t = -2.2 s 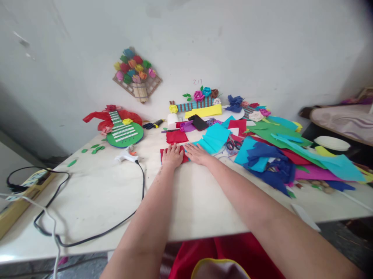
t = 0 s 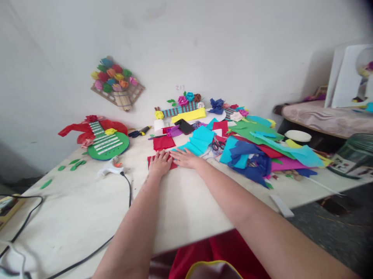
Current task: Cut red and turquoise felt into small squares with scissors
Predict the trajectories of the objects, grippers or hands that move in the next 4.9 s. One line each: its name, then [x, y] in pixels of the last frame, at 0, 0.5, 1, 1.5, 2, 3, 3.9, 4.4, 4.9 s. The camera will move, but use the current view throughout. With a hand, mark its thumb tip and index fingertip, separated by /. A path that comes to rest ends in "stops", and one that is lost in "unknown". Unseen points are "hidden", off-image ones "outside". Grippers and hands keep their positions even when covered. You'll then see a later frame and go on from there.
black-handled scissors: [217, 144] [217, 144] [216, 138] [216, 136] [202, 126] [178, 151] [174, 150] [182, 149] hidden
right hand: [173, 162]/[169, 155] [176, 155]/[174, 151] [212, 141]/[214, 138] [215, 141]/[216, 138] [199, 131]/[202, 127] [173, 151]/[173, 153] [170, 151]/[169, 152] [182, 150]/[185, 149] unknown

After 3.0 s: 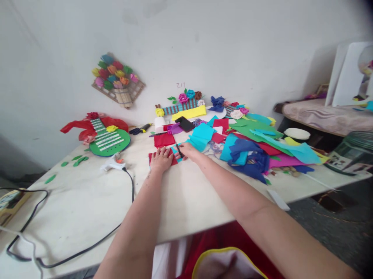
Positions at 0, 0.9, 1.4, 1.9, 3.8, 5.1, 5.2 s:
black-handled scissors: [178, 148] [174, 147] [182, 146] hidden [189, 148] stops
right hand: [174, 148]/[174, 150] [171, 148]/[170, 149] [182, 147]/[185, 146] unknown

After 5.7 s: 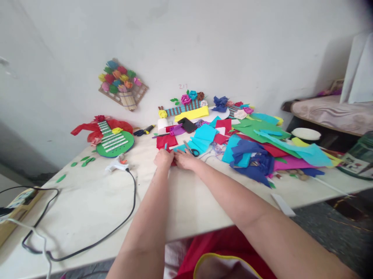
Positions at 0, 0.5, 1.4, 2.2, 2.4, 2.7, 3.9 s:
red felt piece: [172, 158] [172, 154] [173, 155] [173, 156] [172, 153] [170, 150] [170, 149]
right hand: [174, 160]/[170, 155] [174, 160]/[170, 156] [173, 158]/[172, 153] [176, 152]/[176, 150] [185, 147]/[185, 146] [191, 150]/[191, 148] unknown

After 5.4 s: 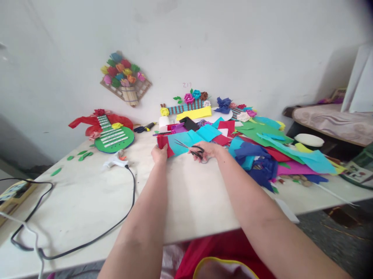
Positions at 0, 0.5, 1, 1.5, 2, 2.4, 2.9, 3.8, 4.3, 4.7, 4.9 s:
black-handled scissors: [192, 150] [191, 152] [184, 150] [181, 151] stops
right hand: [188, 149]/[189, 153] [189, 148]/[189, 161] [183, 147]/[181, 157] [178, 148]/[179, 155] [177, 149]/[178, 155] [176, 150]/[178, 155] [176, 153]/[178, 156] [175, 149]/[177, 155] [174, 149]/[176, 155] [174, 151]/[176, 156] [173, 152]/[177, 156]

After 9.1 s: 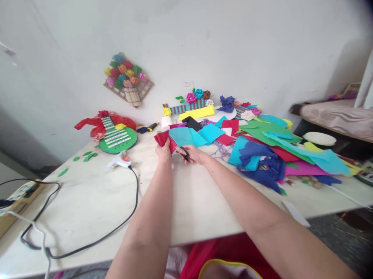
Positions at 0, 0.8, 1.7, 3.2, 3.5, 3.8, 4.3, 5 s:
red felt piece: [164, 139] [163, 140] [165, 140] [166, 142] [168, 142] stops
long turquoise felt strip: [191, 137] [191, 137] [192, 137] [191, 140] [192, 141] [191, 143] [192, 147] [188, 147]
black-handled scissors: [181, 150] [181, 150] [182, 148] [201, 143] [200, 149] stops
left hand: [169, 138]/[167, 140] [168, 139]/[167, 141] [170, 139]/[169, 140] [171, 140]/[169, 141] [174, 140]/[171, 140] [176, 141]/[173, 140] [179, 144]/[176, 141] [175, 143]/[173, 141]
right hand: [175, 148]/[177, 154] [175, 151]/[180, 154] [177, 146]/[177, 153] [195, 142]/[199, 146] [198, 153]/[202, 151] [195, 144]/[196, 141] [176, 139]/[180, 138] [170, 134]/[176, 135]

